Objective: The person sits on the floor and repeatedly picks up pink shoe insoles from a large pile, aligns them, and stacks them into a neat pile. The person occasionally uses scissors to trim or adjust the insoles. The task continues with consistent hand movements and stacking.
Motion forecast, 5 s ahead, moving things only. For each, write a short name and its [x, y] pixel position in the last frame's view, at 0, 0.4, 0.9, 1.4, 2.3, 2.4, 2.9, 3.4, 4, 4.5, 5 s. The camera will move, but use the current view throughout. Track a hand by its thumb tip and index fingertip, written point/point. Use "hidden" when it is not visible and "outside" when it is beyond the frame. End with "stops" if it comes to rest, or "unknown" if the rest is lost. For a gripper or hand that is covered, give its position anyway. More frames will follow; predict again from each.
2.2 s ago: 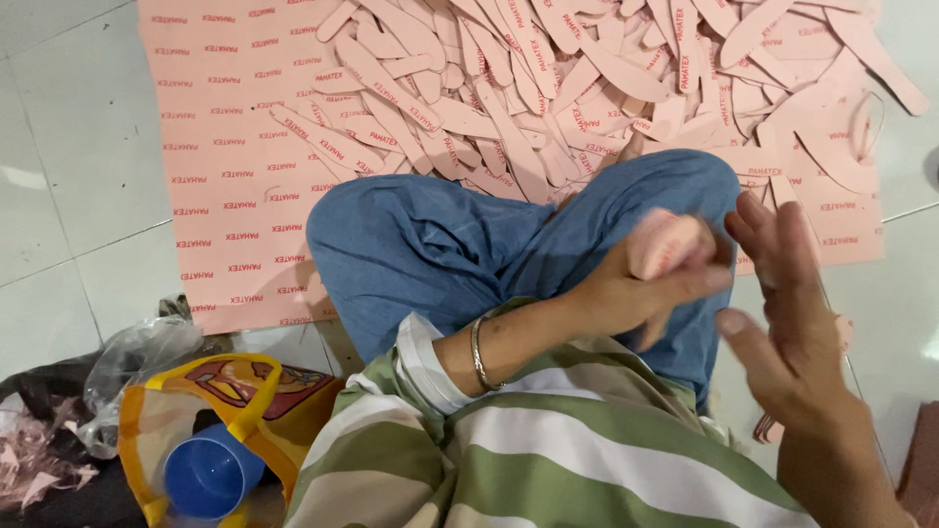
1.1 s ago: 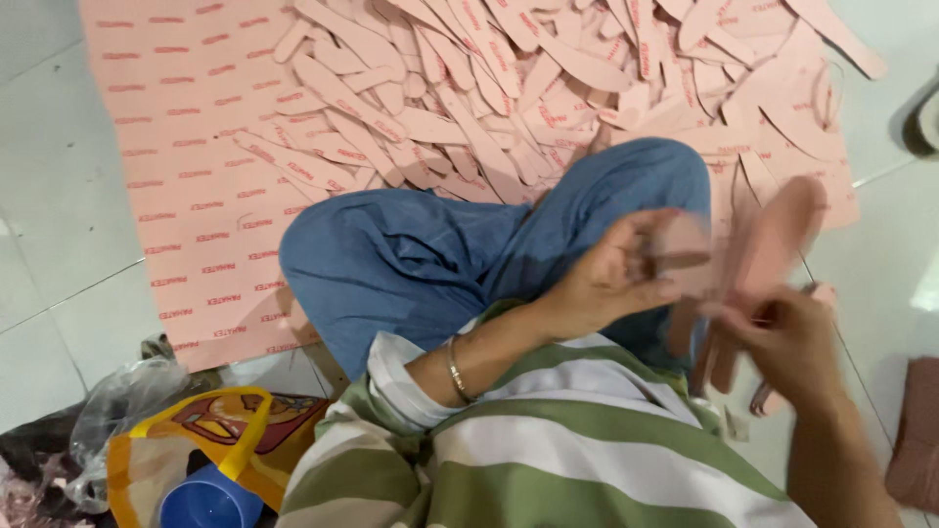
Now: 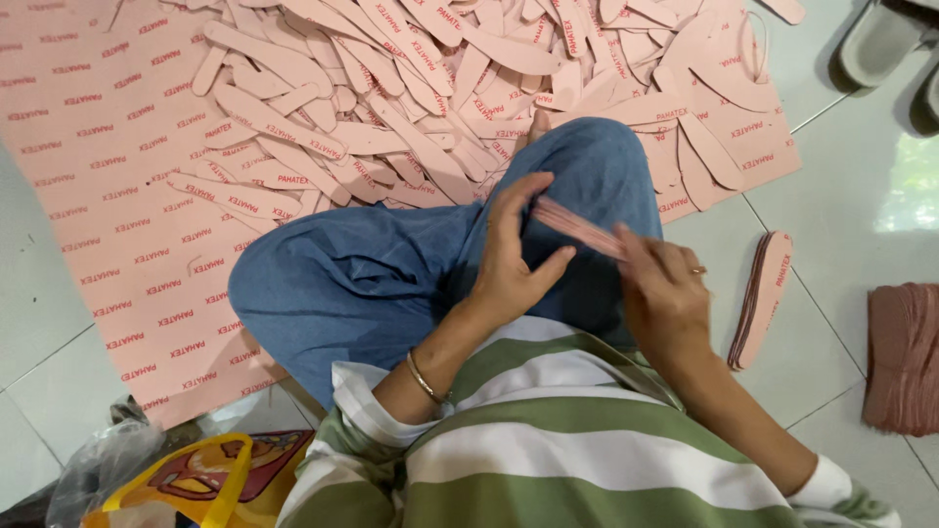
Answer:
stack of pink insoles: [587, 235] [630, 255] [621, 282] [779, 281] [764, 272] [761, 265] [768, 265] [772, 277] [781, 265] hidden hidden
stack of pink insoles: [760, 301] [760, 301] [760, 301] [760, 301] [711, 330] [715, 315] [731, 286] [729, 297] [713, 266] hidden hidden
left hand: [569, 254]/[552, 188] [586, 250]/[595, 228] [619, 281]/[621, 227] [577, 251]/[577, 202] [517, 216]/[511, 172] [507, 211]/[502, 170] [474, 201]/[469, 164] [455, 199]/[447, 162] [444, 187]/[433, 147] [349, 101]/[325, 73] [360, 115]/[325, 85]
right hand: [623, 266]/[614, 231] [614, 273]/[630, 218] [626, 312]/[642, 259] [757, 282]/[790, 278] [742, 263]/[753, 265] [735, 256]/[756, 263] [745, 254]/[783, 252] [761, 261]/[783, 276] [757, 268]/[793, 275] unknown

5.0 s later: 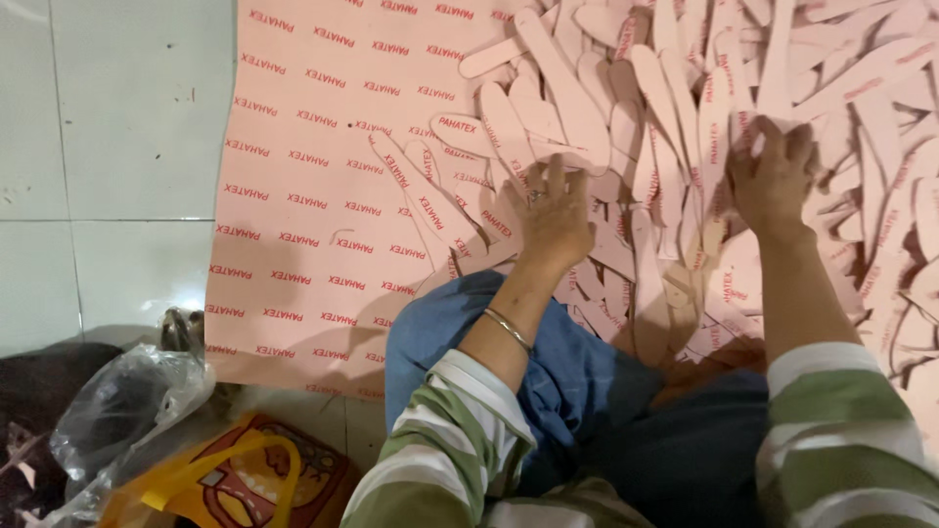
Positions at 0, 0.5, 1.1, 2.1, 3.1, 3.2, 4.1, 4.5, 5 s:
left hand: [591, 228]/[577, 173] [602, 223]/[581, 177] [547, 136]/[459, 126] [586, 159]/[511, 171] [734, 183]/[708, 159] [743, 185]/[713, 148] [624, 293]/[637, 246] [600, 263]/[606, 216] [612, 239]/[615, 181]
right hand: [730, 135]/[752, 98] [715, 170]/[734, 138] outside outside outside outside outside outside outside

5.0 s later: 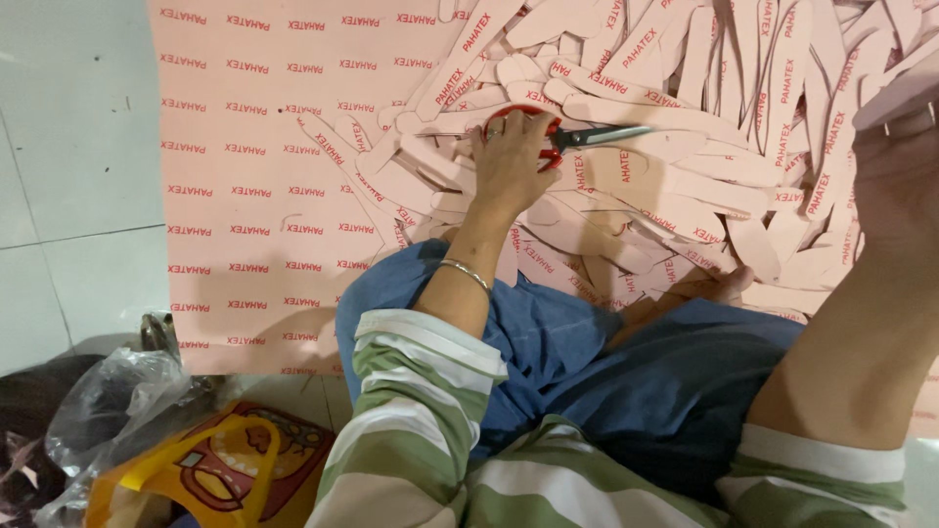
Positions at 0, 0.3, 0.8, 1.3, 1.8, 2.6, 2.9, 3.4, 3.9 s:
red-handled scissors: [555, 139] [509, 97] [456, 108] stops
thin bundle of pink insoles: hidden hidden hidden hidden [588, 130] [541, 170] [550, 170] [541, 176] [497, 186]
pink insole: [898, 100] [891, 97] [869, 101] [871, 88] [892, 77] [602, 58] [577, 68] [519, 106] [496, 181]
pink insole: hidden hidden hidden hidden hidden hidden [613, 42] [621, 50] [595, 89]
left hand: [556, 177]/[548, 116] [515, 133]/[490, 91] [542, 175]/[544, 147] [521, 169]/[522, 150] [553, 152]/[549, 138] [547, 95]/[562, 80] [562, 105]/[572, 76] [488, 88]/[536, 103] [458, 92]/[501, 181]
right hand: [923, 101]/[887, 101] [919, 95]/[882, 98] [906, 90]/[867, 97] [907, 88]/[868, 96] [918, 98]/[899, 102] [588, 160]/[599, 146] [610, 152]/[623, 153] [626, 130]/[616, 112] [605, 163]/[614, 141]

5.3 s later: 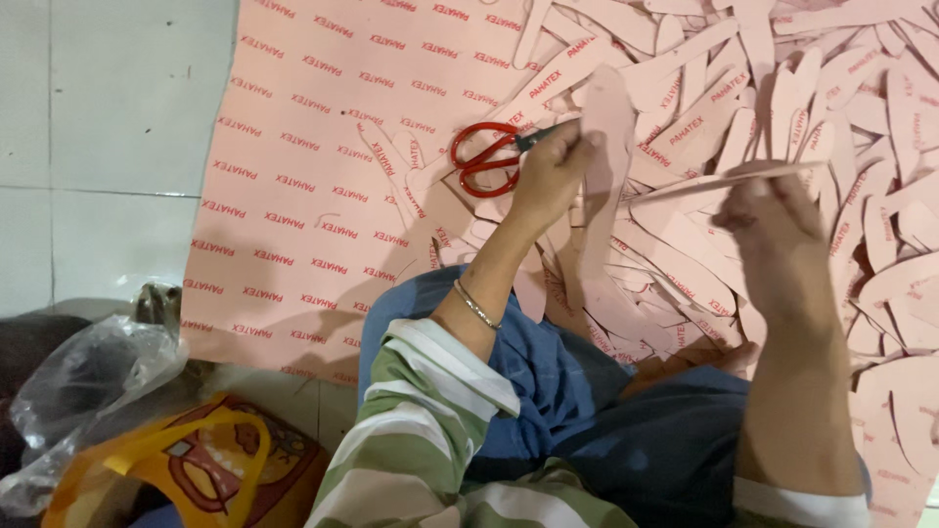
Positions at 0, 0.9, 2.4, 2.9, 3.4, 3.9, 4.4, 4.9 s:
thin bundle of pink insoles: [603, 169] [605, 188] [602, 165] [584, 168] [532, 121] [515, 113] [516, 114] [523, 111]
pink insole: [726, 180] [666, 175] [653, 194] [642, 189] [586, 147] [568, 146] [568, 146] [599, 159]
left hand: [601, 140]/[596, 155] [632, 170]/[636, 163] [637, 191]/[637, 166] [628, 188]/[625, 158] [577, 147]/[567, 117] [553, 139]/[540, 112] [552, 140]/[539, 112] [556, 147]/[547, 117]
right hand: [761, 183]/[745, 185] [683, 195]/[682, 182] [734, 153]/[742, 144] [703, 187]/[715, 151] [675, 255]/[693, 213] [738, 210]/[760, 191] [672, 242]/[721, 183] [672, 205]/[677, 197]

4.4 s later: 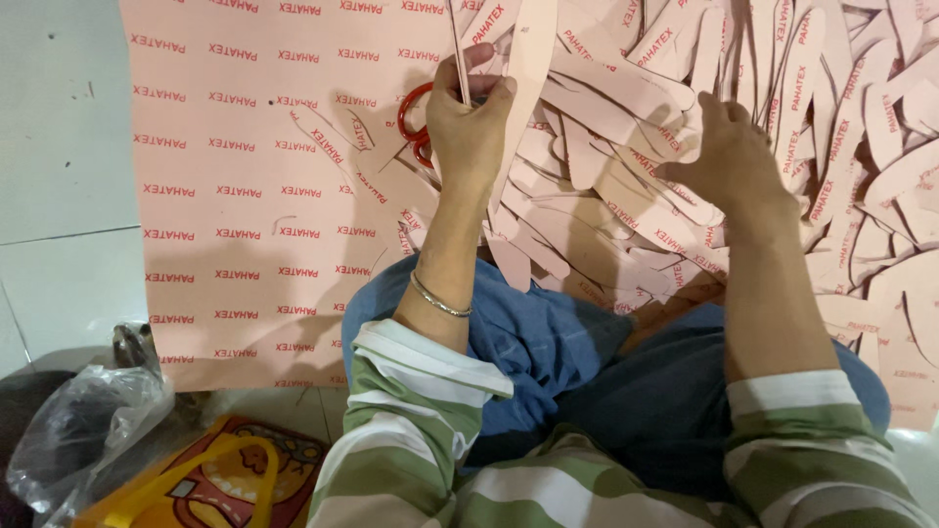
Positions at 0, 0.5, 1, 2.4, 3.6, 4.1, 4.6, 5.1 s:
thin bundle of pink insoles: [461, 62] [467, 57] [523, 70] [546, 95] [525, 151] [510, 162] [501, 148] [482, 160]
pink insole: [525, 88] [562, 96] hidden hidden hidden hidden hidden hidden
pink insole: hidden [638, 134] [641, 97] [625, 114] hidden hidden hidden hidden
handful of pink insoles: hidden hidden hidden [785, 42] [785, 42] [785, 42] [812, 17] [813, 131]
left hand: [506, 85]/[486, 55] [513, 92]/[496, 59] [579, 106]/[561, 70] [600, 119]/[587, 91] [523, 100]/[538, 112] [511, 103]/[518, 117] [504, 90]/[512, 102] [486, 108]/[499, 91]
right hand: [658, 173]/[704, 97] [652, 132]/[657, 122] [655, 149]/[655, 135] [642, 133]/[633, 120] [605, 119]/[631, 87] [697, 116]/[759, 56] [788, 65]/[821, 24] [801, 143]/[808, 73]

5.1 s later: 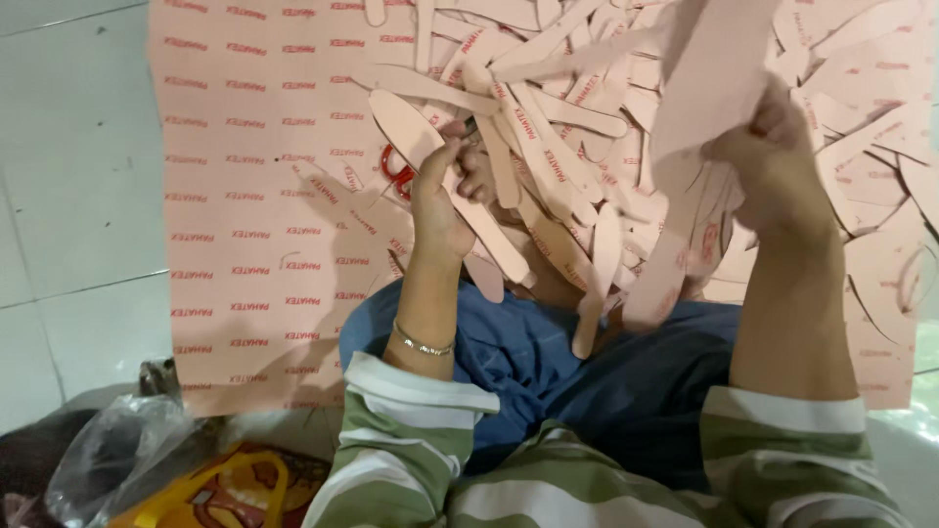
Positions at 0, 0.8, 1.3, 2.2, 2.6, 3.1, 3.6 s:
thin bundle of pink insoles: [452, 188] [459, 165] [528, 169] [493, 165] [479, 164] [470, 152] [456, 179]
handful of pink insoles: [701, 139] [575, 151] [550, 122] stops
pink insole: hidden [595, 149] [597, 176] [542, 178] [527, 168] [472, 152] [456, 179]
left hand: [451, 146]/[461, 133] [485, 162]/[485, 154] [553, 191]/[551, 171] [520, 158]/[527, 168] [510, 152]/[515, 155] [480, 142]/[509, 144] [444, 137]/[453, 152]
right hand: [702, 150]/[698, 98] [614, 188]/[609, 162] [623, 157]/[612, 133] [563, 151]/[568, 133] [549, 170]/[543, 151] [500, 204]/[506, 149] [543, 175]/[569, 136]

